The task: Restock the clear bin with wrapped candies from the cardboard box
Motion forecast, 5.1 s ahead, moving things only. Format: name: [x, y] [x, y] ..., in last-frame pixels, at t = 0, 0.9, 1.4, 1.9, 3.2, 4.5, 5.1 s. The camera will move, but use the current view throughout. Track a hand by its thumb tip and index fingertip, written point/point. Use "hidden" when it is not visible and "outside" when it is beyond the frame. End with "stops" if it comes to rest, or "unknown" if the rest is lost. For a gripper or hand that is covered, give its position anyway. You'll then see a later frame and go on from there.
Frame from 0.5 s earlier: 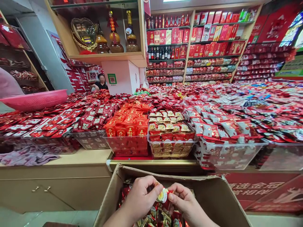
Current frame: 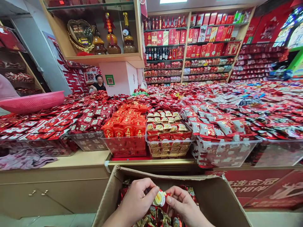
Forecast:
red and gold wrapped candy: [160, 199] [159, 199] [160, 199] [160, 199] [178, 168] [157, 126] [159, 126]
left hand: [158, 186]/[159, 196] [159, 188]/[158, 198] [159, 190]/[158, 200] [159, 187]/[158, 199] [153, 161]/[158, 154] [160, 134]/[164, 131] [161, 133]/[162, 133]
right hand: [167, 198]/[165, 198] [167, 197]/[166, 197] [167, 193]/[166, 199] [169, 192]/[171, 199] [189, 166]/[185, 166] [164, 127]/[164, 128] [165, 127]/[163, 128]

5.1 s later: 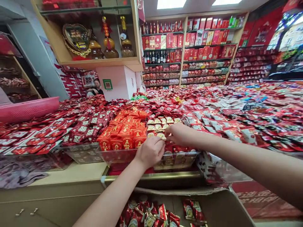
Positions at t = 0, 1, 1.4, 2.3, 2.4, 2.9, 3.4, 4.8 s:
red and gold wrapped candy: hidden hidden hidden [182, 205] [182, 203] [184, 211] [191, 211] [176, 134]
left hand: [164, 146]/[166, 145] [173, 185]/[187, 182] [174, 197]/[182, 196] [182, 199]/[182, 204] [183, 199]/[183, 201] [181, 197]/[185, 208] [172, 194]/[178, 202] [165, 193]/[169, 193]
right hand: [169, 138]/[167, 140] outside/[180, 224] outside [185, 209]/[180, 210] [187, 206]/[180, 210] [192, 209]/[191, 214] [190, 208]/[191, 204] [182, 140]/[181, 142]

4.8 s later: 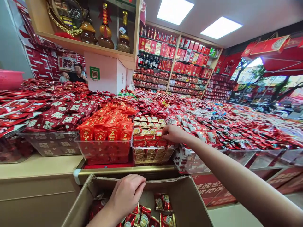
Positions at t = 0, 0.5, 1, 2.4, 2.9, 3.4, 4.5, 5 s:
red and gold wrapped candy: [160, 133] [168, 133] [168, 133] [168, 133] hidden hidden hidden hidden
red and gold wrapped candy: hidden hidden hidden [157, 183] [174, 125] [167, 131] [167, 130] hidden
left hand: [144, 183]/[148, 184] [144, 183]/[148, 183] [145, 180]/[146, 176] [155, 182]/[154, 175] [159, 136]/[163, 132] [157, 137]/[161, 134] [154, 138]/[161, 134] [152, 154]/[163, 149]
right hand: [164, 138]/[163, 139] [154, 221]/[149, 224] [145, 223]/[146, 224] [164, 177]/[159, 177] [178, 123]/[172, 124] [171, 133]/[169, 135] [172, 135]/[169, 134] [171, 147]/[170, 151]

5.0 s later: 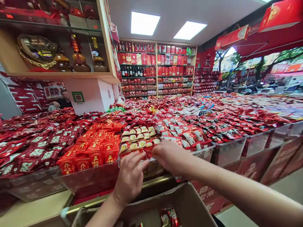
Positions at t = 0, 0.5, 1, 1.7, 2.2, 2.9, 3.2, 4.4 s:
red and gold wrapped candy: hidden hidden [152, 226] [151, 225] outside [131, 149] [123, 145] [124, 150]
left hand: [139, 173]/[148, 165] outside/[156, 225] [152, 216]/outside [148, 207]/[155, 218] [148, 216]/[149, 224] [120, 193]/[124, 193] stops

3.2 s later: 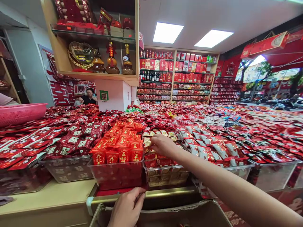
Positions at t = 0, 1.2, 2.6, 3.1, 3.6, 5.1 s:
red and gold wrapped candy: hidden hidden hidden [164, 193] [164, 200] [170, 145]
left hand: [143, 194]/[148, 194] [143, 193]/[147, 193] [146, 192]/[147, 190] [162, 194]/[160, 188] [161, 194]/[159, 197] [156, 191]/[154, 187]

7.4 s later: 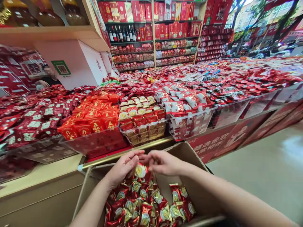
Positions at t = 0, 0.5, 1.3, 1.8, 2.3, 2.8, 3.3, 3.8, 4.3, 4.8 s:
red and gold wrapped candy: [141, 170] [145, 164] [128, 120] [128, 126] stops
left hand: [142, 158]/[146, 154] [145, 157]/[147, 153] [130, 151]/[132, 150] stops
right hand: [152, 172]/[145, 167] [150, 155]/[152, 160] [128, 112]/[124, 112] [125, 120]/[121, 121] [122, 119]/[119, 120] [121, 119]/[120, 119] [119, 122]/[122, 121] [124, 121]/[128, 122] [143, 214]/[139, 196] [144, 217]/[140, 197]

